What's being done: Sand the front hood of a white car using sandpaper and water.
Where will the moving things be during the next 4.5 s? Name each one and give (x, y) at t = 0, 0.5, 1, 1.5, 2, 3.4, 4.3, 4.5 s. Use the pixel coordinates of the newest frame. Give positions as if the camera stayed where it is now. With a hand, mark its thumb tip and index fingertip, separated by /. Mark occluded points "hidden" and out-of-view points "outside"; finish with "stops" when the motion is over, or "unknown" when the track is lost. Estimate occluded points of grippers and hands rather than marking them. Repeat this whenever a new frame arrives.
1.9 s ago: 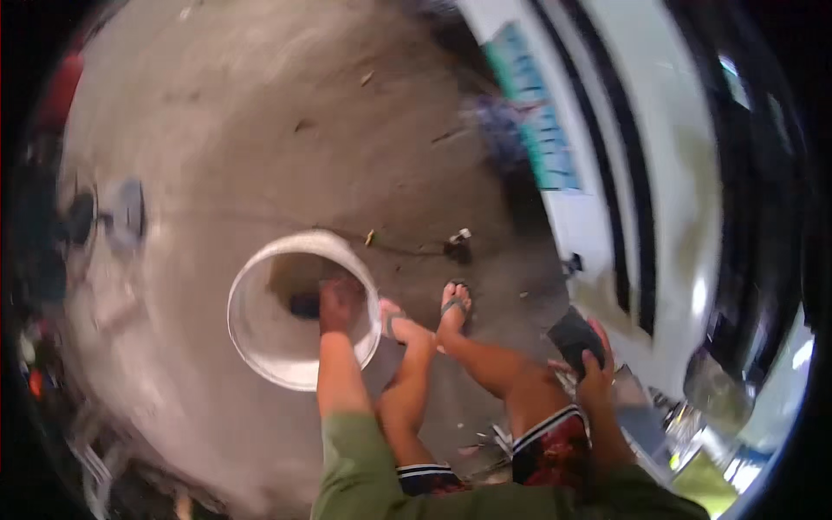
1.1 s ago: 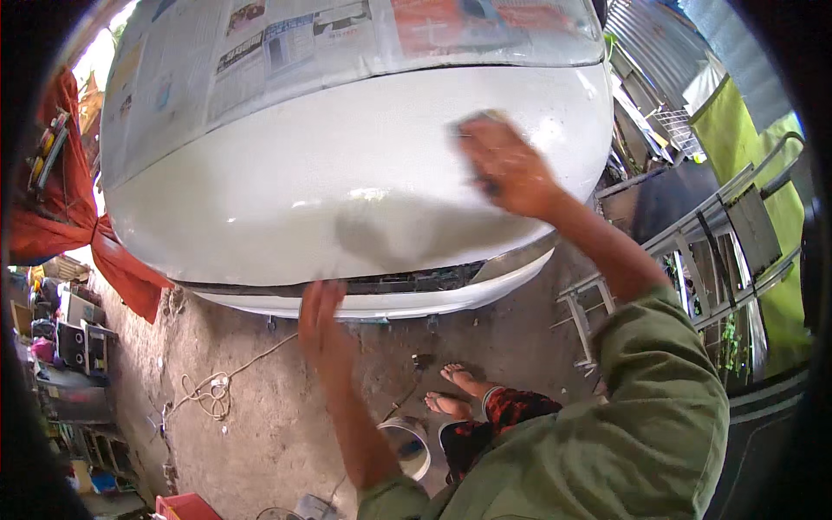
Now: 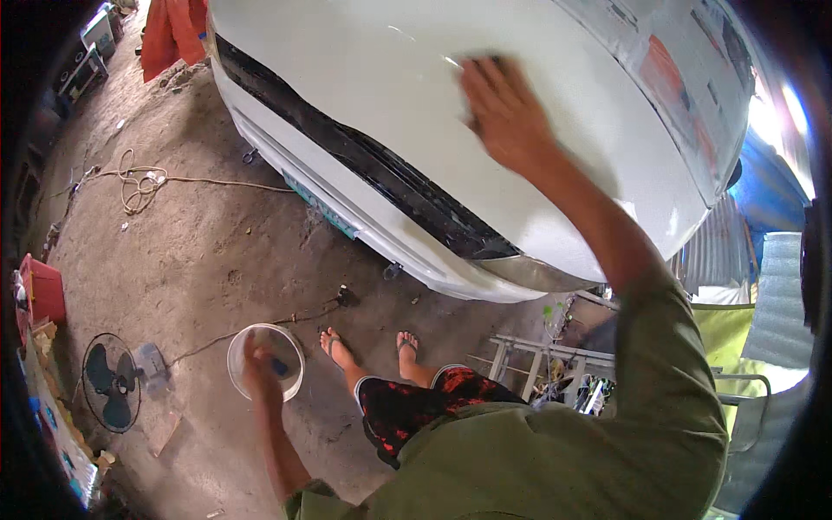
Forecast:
dark sandpaper piece: (489, 88) (486, 86) (459, 78) (491, 112) (490, 132) (404, 120) (345, 97) (365, 99)
left hand: (256, 365)/(249, 347) (261, 391)/(252, 372) (259, 431)/(259, 415) (287, 461)/(295, 451) (280, 450)/(289, 443) (317, 456)/(326, 448) (348, 460)/(359, 450) (359, 461)/(370, 452)
right hand: (485, 125)/(476, 82) (483, 127)/(477, 81) (464, 116)/(452, 75) (471, 138)/(459, 95) (467, 143)/(451, 106) (392, 136)/(373, 108) (356, 120)/(334, 99) (364, 116)/(344, 95)

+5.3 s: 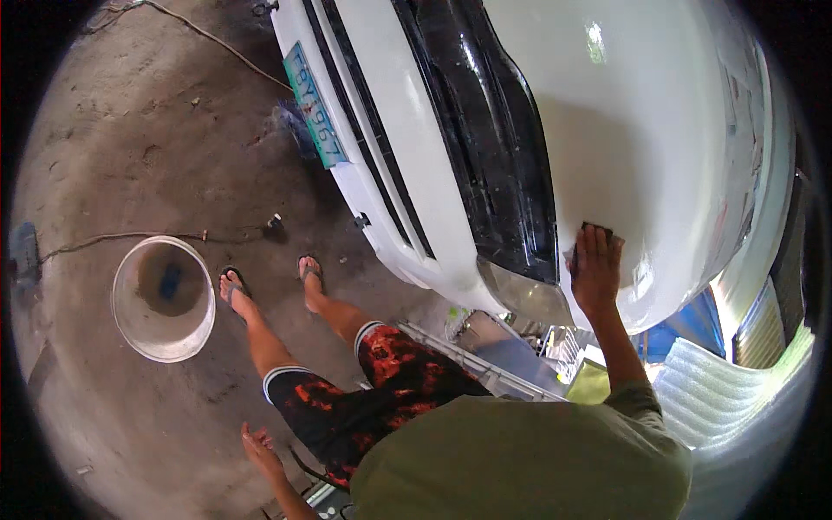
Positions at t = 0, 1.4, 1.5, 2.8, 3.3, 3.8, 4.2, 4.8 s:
dark sandpaper piece: (595, 247) (211, 275) (190, 286) (580, 278) (606, 295) (646, 240) (619, 270) (574, 256)
left hand: (242, 433)/(244, 420) (207, 277)/(206, 256) (186, 281)/(184, 271) (591, 284)/(595, 259) (622, 294)/(625, 276) (657, 253)/(666, 233) (626, 279)/(634, 259) (587, 255)/(571, 236)
right hand: (562, 243)/(575, 211) (316, 233)/(311, 232) (329, 244)/(324, 247) (672, 192)/(685, 169) (675, 203)/(691, 181) (704, 187)/(717, 169) (689, 169)/(706, 145) (676, 173)/(698, 152)

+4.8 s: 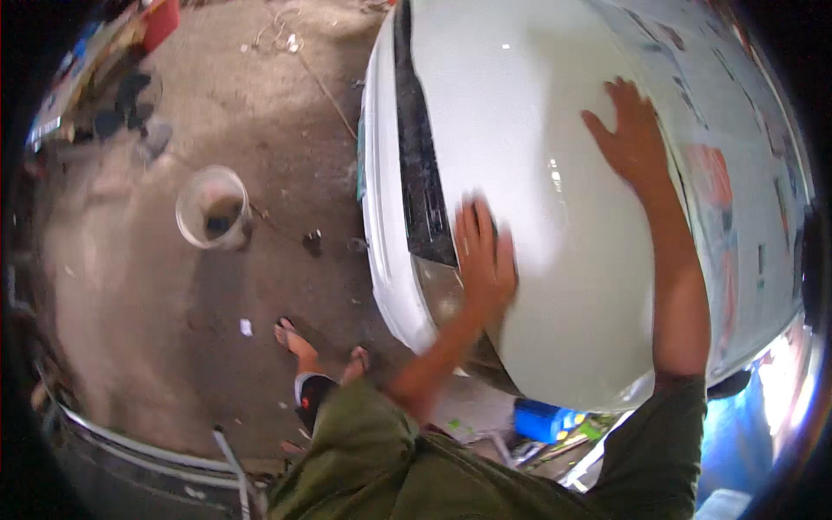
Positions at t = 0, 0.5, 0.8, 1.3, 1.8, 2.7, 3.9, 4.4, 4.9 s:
dark sandpaper piece: (484, 237) (494, 305) (468, 232) (506, 313) (488, 248) (462, 201) (493, 232) (467, 101) (507, 123)
left hand: (505, 239)/(474, 206) (510, 288)/(482, 253) (490, 237)/(460, 205) (526, 296)/(493, 259) (513, 249)/(481, 211) (489, 209)/(457, 178) (515, 226)/(480, 191) (497, 111)/(466, 85) (545, 165)/(525, 120)
right hand: (589, 106)/(614, 78) (575, 110)/(599, 78) (572, 107)/(594, 74) (584, 114)/(608, 79) unknown

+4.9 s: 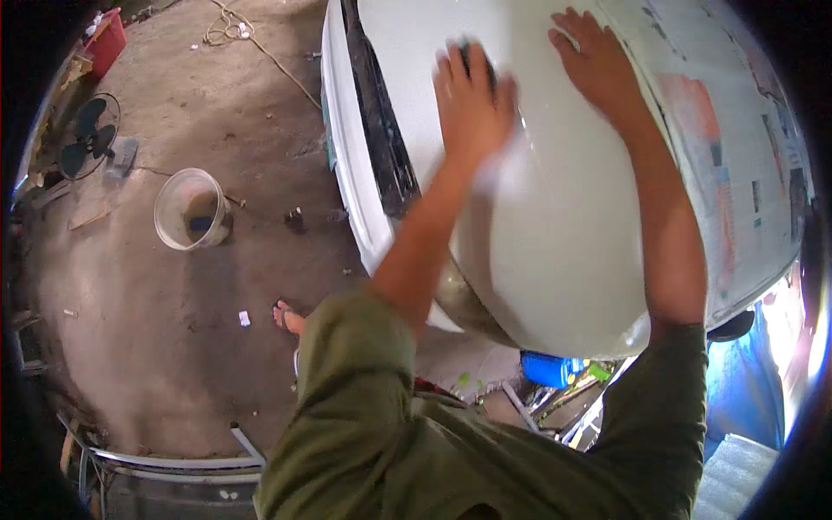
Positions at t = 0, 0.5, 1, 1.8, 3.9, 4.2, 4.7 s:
dark sandpaper piece: (473, 73) (534, 193) (551, 251) (493, 44) (396, 38) (470, 65) (468, 36)
left hand: (520, 112)/(493, 68) (564, 226)/(553, 171) (567, 244)/(554, 190) (523, 67)/(488, 32) (436, 70)/(410, 46) (494, 81)/(471, 38) (489, 42)/(474, 8)
right hand: (559, 40)/(566, 16) (560, 31)/(564, 18) (554, 38)/(564, 22) (567, 51)/(577, 31) (567, 81)/(571, 36) (569, 91)/(574, 46) (563, 91)/(570, 46)

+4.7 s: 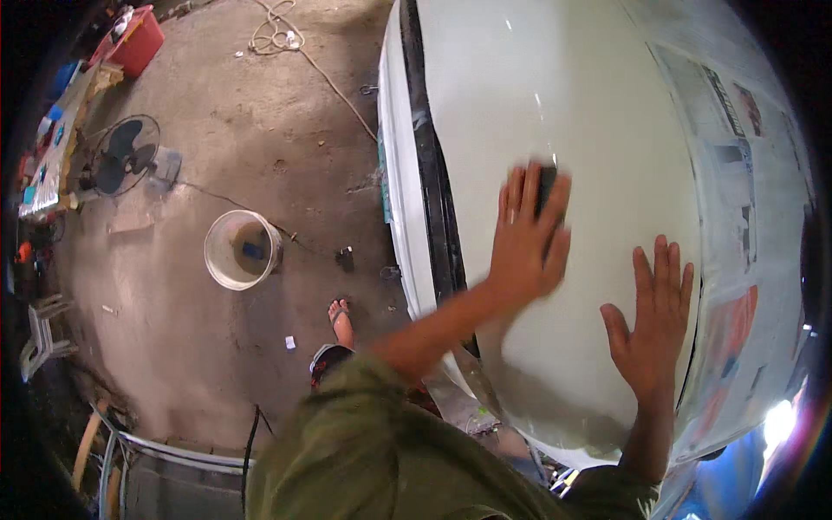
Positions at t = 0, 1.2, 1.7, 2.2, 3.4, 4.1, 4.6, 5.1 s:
dark sandpaper piece: (541, 198) (454, 116) (444, 129) (422, 85) (461, 385) (276, 303) (279, 314) (359, 317)
left hand: (562, 209)/(555, 156) (461, 110)/(444, 93) (449, 126)/(438, 100) (440, 110)/(426, 89) (432, 386)/(439, 361) (269, 282)/(272, 288) (297, 290)/(296, 292) (240, 237)/(242, 240)
right hand: (614, 301)/(641, 248) (610, 306)/(643, 257) (611, 315)/(642, 268) (607, 318)/(637, 267) (502, 396)/(489, 344) (280, 302)/(285, 304) (299, 319)/(301, 316) (346, 324)/(358, 302)

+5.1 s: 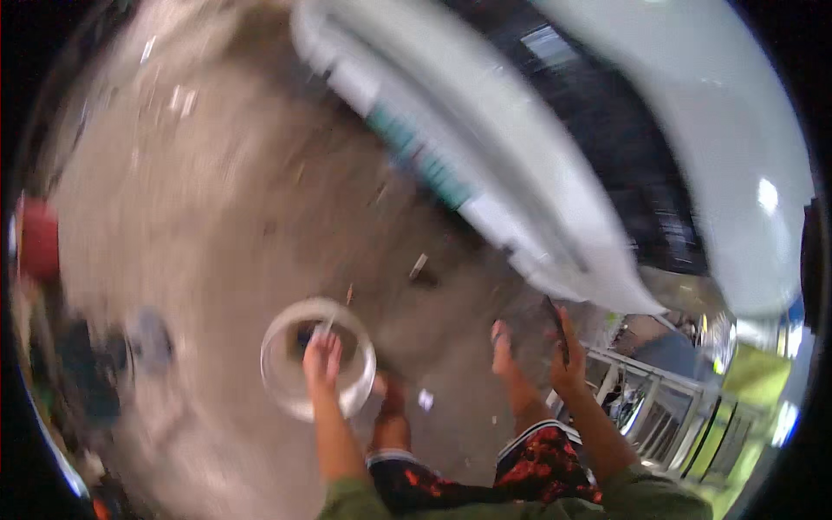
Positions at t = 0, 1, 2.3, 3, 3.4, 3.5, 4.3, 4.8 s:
dark sandpaper piece: (558, 330) hidden hidden hidden hidden hidden (774, 109) (796, 336)
left hand: (300, 351)/(305, 354) (758, 103)/(735, 85) unknown

